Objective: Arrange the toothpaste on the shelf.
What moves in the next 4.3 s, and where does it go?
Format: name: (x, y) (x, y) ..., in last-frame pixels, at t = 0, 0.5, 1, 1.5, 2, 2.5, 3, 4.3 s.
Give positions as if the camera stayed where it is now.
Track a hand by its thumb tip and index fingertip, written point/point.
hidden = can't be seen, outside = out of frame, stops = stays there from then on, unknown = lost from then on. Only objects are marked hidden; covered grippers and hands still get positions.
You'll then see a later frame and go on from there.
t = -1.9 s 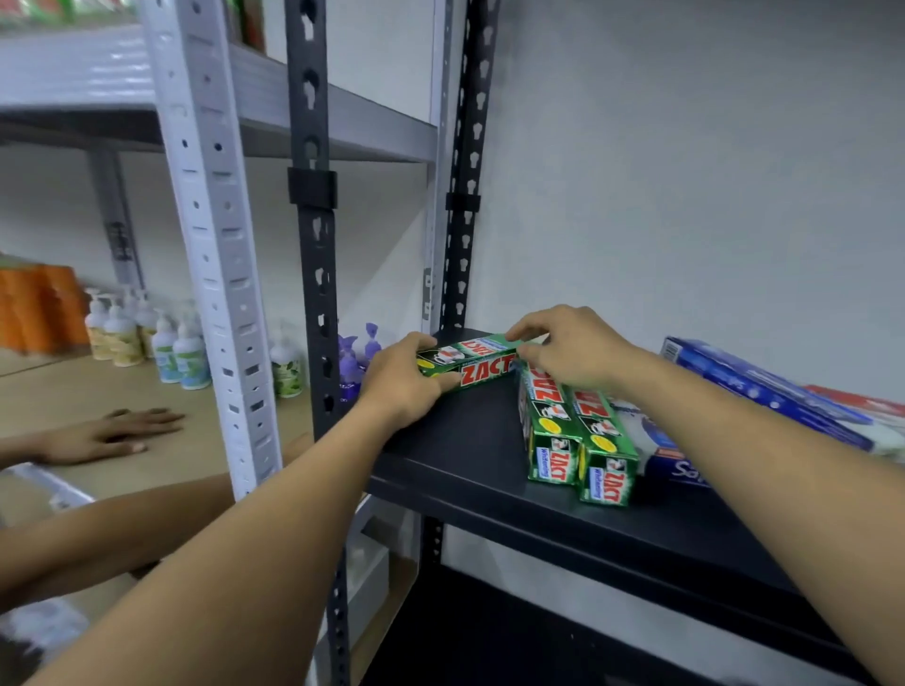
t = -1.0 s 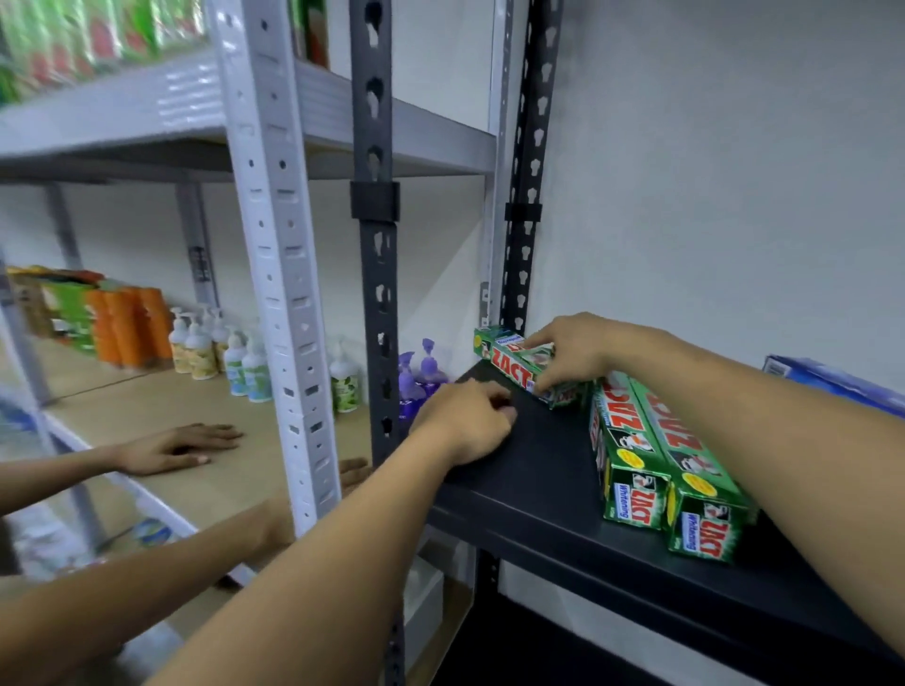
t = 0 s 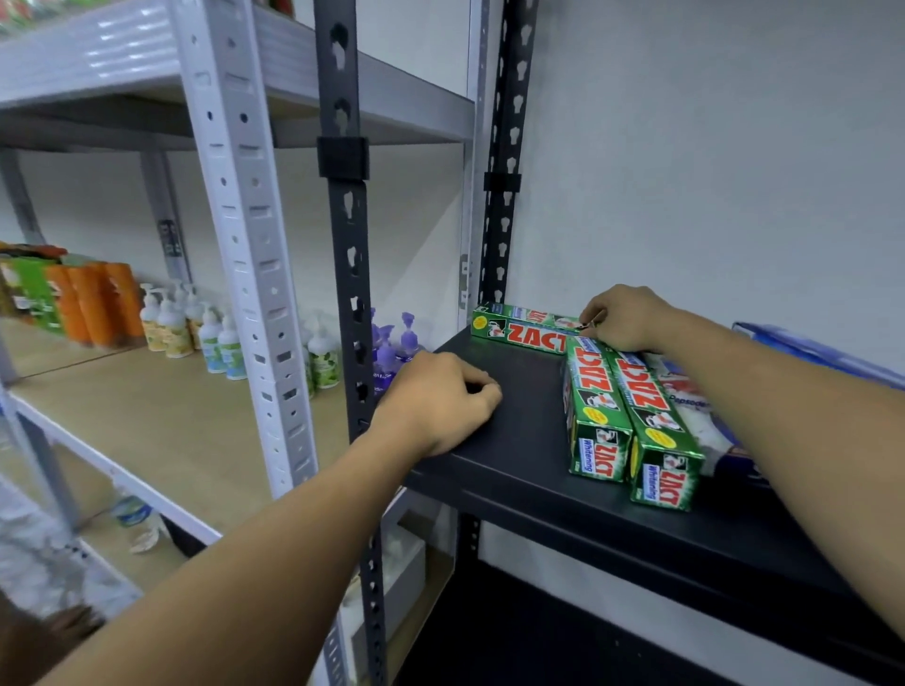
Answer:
green Zact toothpaste box: (594, 405) (594, 405) (594, 405) (594, 405) (594, 405) (594, 405) (521, 407) (513, 361)
green Zact toothpaste box: (652, 424) (652, 424) (652, 424) (652, 424) (652, 424) (591, 455) (647, 466) (675, 468)
left hand: (491, 384)/(500, 390) (487, 381)/(498, 389) (485, 381)/(494, 391) (488, 375)/(495, 385) (489, 377)/(498, 380) (529, 347)/(504, 394) (505, 351)/(498, 397) (461, 370)/(471, 334)
right hand: (577, 331)/(583, 324) (580, 328)/(584, 351) (567, 307)/(585, 361) (556, 305)/(575, 348) (592, 356)/(588, 339) (544, 358)/(548, 339) (610, 368)/(595, 351) (568, 351)/(530, 330)

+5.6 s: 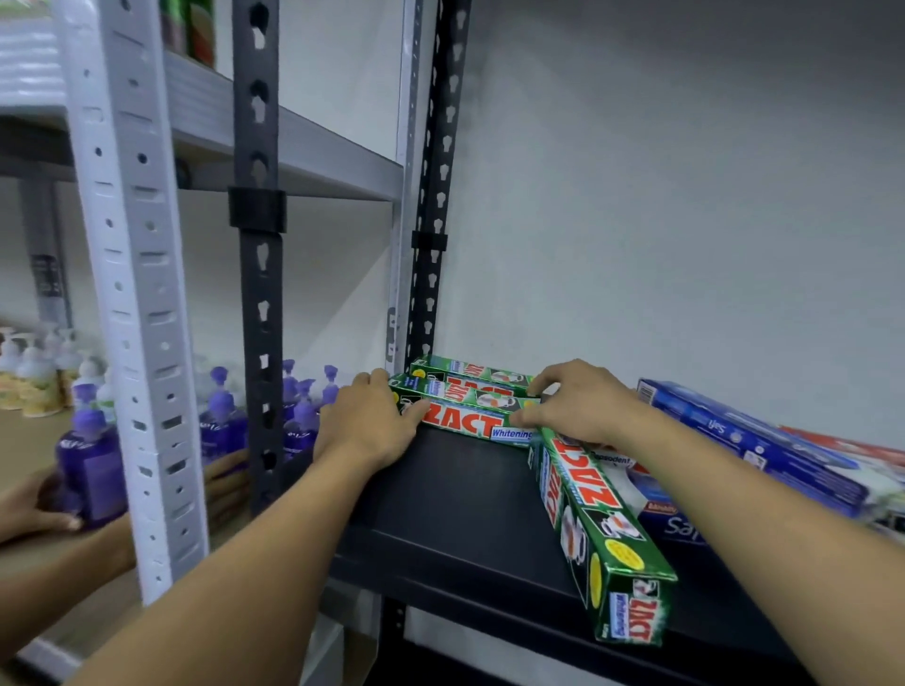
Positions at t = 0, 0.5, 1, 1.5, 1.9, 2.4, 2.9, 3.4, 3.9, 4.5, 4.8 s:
green Zact toothpaste box: (464, 412) (472, 408) (471, 407) (471, 406) (468, 393) stops
green Zact toothpaste box: (598, 526) (598, 526) (598, 526) (598, 526) (589, 526) (568, 505) (455, 480) (435, 442) (447, 431) (455, 423) (456, 421)
left hand: (428, 395)/(384, 375) (410, 394)/(390, 366) (400, 395)/(391, 370) (398, 401)/(389, 368) (412, 444)/(405, 417) (468, 531)/(457, 491) (459, 472)/(403, 425) (420, 443)/(378, 419) (413, 429)/(365, 419) (398, 432)/(368, 389) (391, 435)/(370, 375)
right hand: (504, 413)/(529, 392) (542, 397)/(537, 377) (539, 399)/(535, 370) (534, 402)/(531, 372) (577, 440)/(569, 441) (620, 574)/(632, 519) (530, 482)/(529, 476) (500, 495)/(516, 426) (519, 497)/(559, 438) (524, 471)/(545, 441) (521, 467)/(538, 419)

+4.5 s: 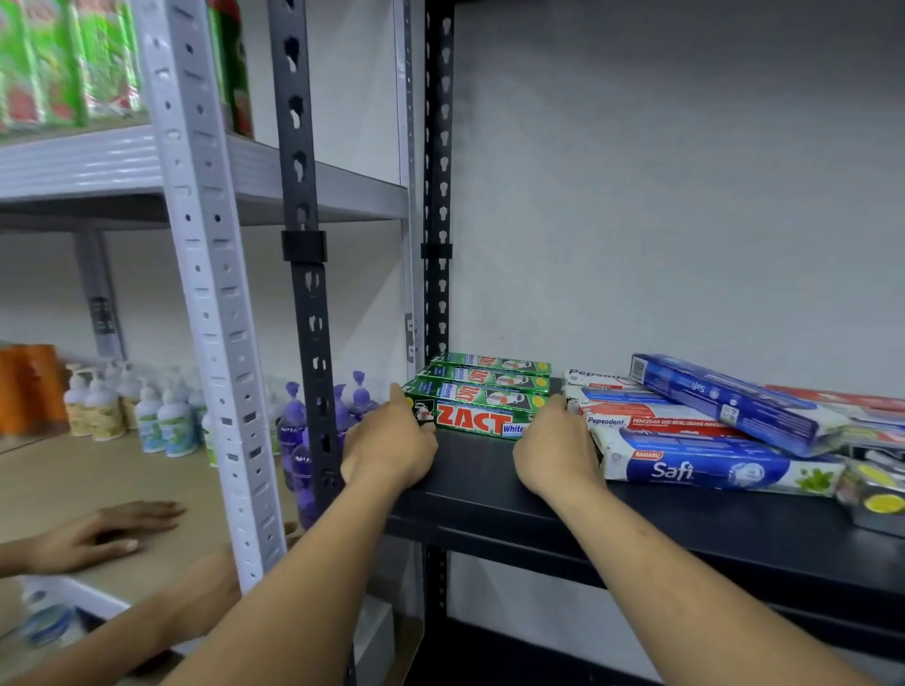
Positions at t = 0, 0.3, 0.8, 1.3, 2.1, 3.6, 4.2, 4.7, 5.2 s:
green Zact toothpaste box: hidden hidden hidden outside outside outside (625, 511) (484, 481) (477, 439)
left hand: (425, 416)/(396, 384) (419, 419)/(397, 371) (429, 426)/(419, 386) (679, 480)/(637, 420) outside outside (545, 436)/(513, 457) (442, 445)/(388, 454) (437, 406)/(387, 397)
right hand: (534, 438)/(550, 412) (531, 435)/(543, 395) (522, 447)/(528, 385) (860, 483)/(826, 418) outside outside (748, 587)/(699, 545) (563, 533)/(532, 471) (522, 471)/(537, 443)

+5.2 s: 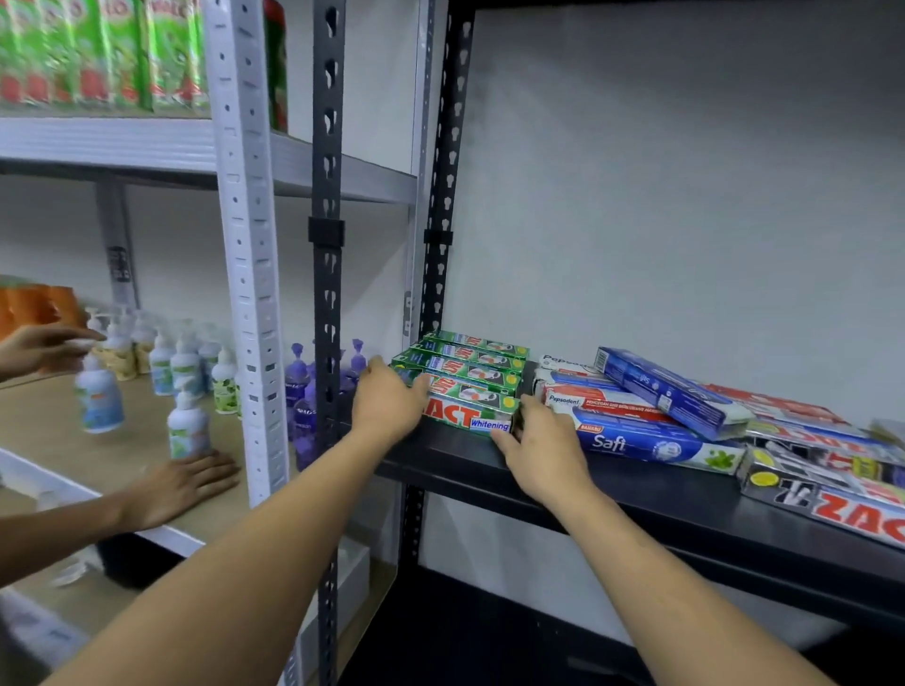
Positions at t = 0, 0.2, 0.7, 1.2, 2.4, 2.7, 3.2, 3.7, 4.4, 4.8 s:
green Zact toothpaste box: (455, 405) (453, 403) (453, 405) (455, 403) (452, 400) (451, 399) (432, 397) stops
blue Safi toothpaste box: (672, 392) (672, 392) (672, 392) (672, 392) (672, 392) (672, 392) (672, 392) (655, 390) (742, 409) (893, 445)
left hand: (425, 374)/(382, 363) (405, 370)/(371, 356) (404, 370)/(368, 346) (402, 357)/(371, 346) (390, 361)/(386, 344) (396, 356)/(390, 349) (556, 396)/(548, 364) (635, 427)/(621, 405) stops
right hand: (489, 432)/(504, 412) (479, 431)/(496, 416) (484, 429)/(496, 405) (482, 422)/(511, 378) (487, 416)/(505, 367) (487, 415)/(504, 368) (635, 440)/(620, 398) (709, 435)/(727, 390) (816, 440)/(819, 404) outside

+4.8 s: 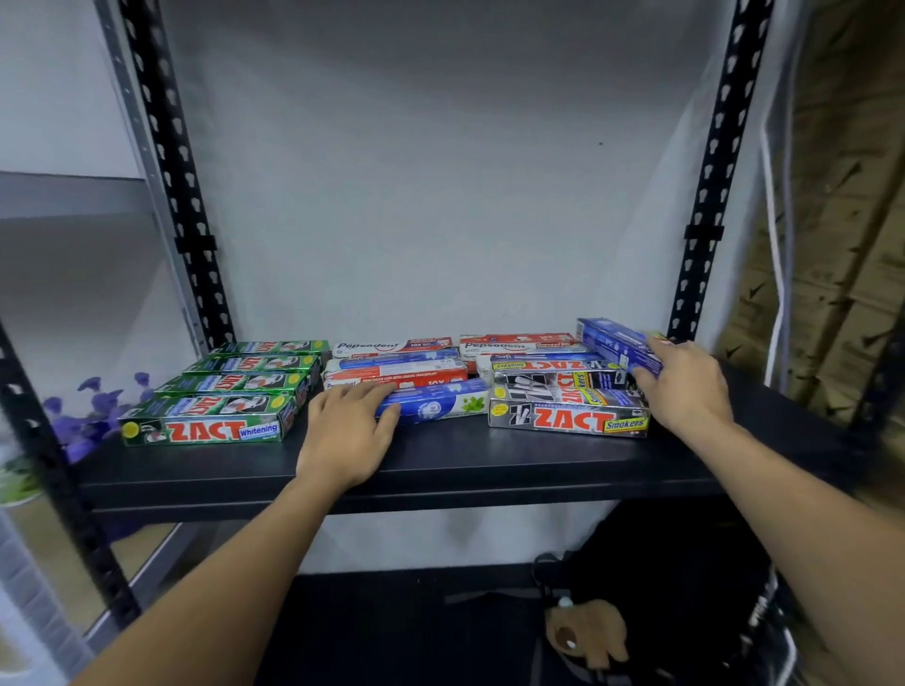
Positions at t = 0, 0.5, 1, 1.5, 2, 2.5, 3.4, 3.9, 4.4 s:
silver Zact Smokers toothpaste box: (568, 410) (565, 406) (608, 404) (617, 415) stops
blue Safi toothpaste box: (414, 403) (413, 407) (424, 419) stops
left hand: (394, 400)/(391, 382) (395, 401)/(392, 384) (420, 416)/(408, 396) (374, 393)/(356, 369) (379, 398)/(350, 364) (379, 399)/(352, 365) (381, 399)/(352, 365) (382, 399)/(352, 365) (380, 401)/(355, 373)
right hand: (637, 368)/(653, 342) (550, 417)/(543, 384) (610, 412)/(601, 383) (473, 370)/(473, 352) (416, 343)/(422, 328) (410, 353)/(418, 340) (406, 352)/(410, 336) (403, 346)/(404, 330) (415, 359)/(417, 357)

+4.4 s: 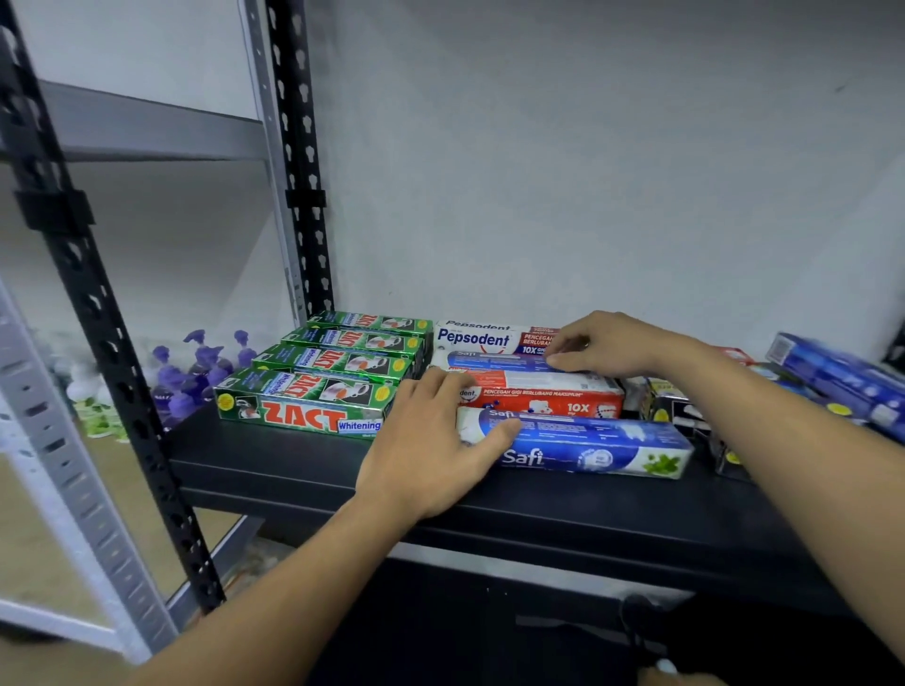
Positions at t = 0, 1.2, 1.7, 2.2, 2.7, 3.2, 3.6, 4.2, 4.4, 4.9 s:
blue Safi toothpaste box: (520, 362) (530, 329) (789, 358) (862, 396) (791, 388) stops
white and red Pepsodent toothpaste box: (684, 354) (684, 354) (684, 354) (684, 354) (684, 354) (639, 352) (635, 346) (576, 309) (524, 349) (524, 356)
right hand: (545, 360)/(545, 357) (529, 338)/(532, 300) (757, 366)/(777, 332) (767, 381)/(765, 343) (624, 343)/(614, 332) (608, 331)/(589, 330) (622, 347)/(605, 320) (549, 315)/(525, 274) (495, 350)/(470, 315) (573, 371)/(565, 331)

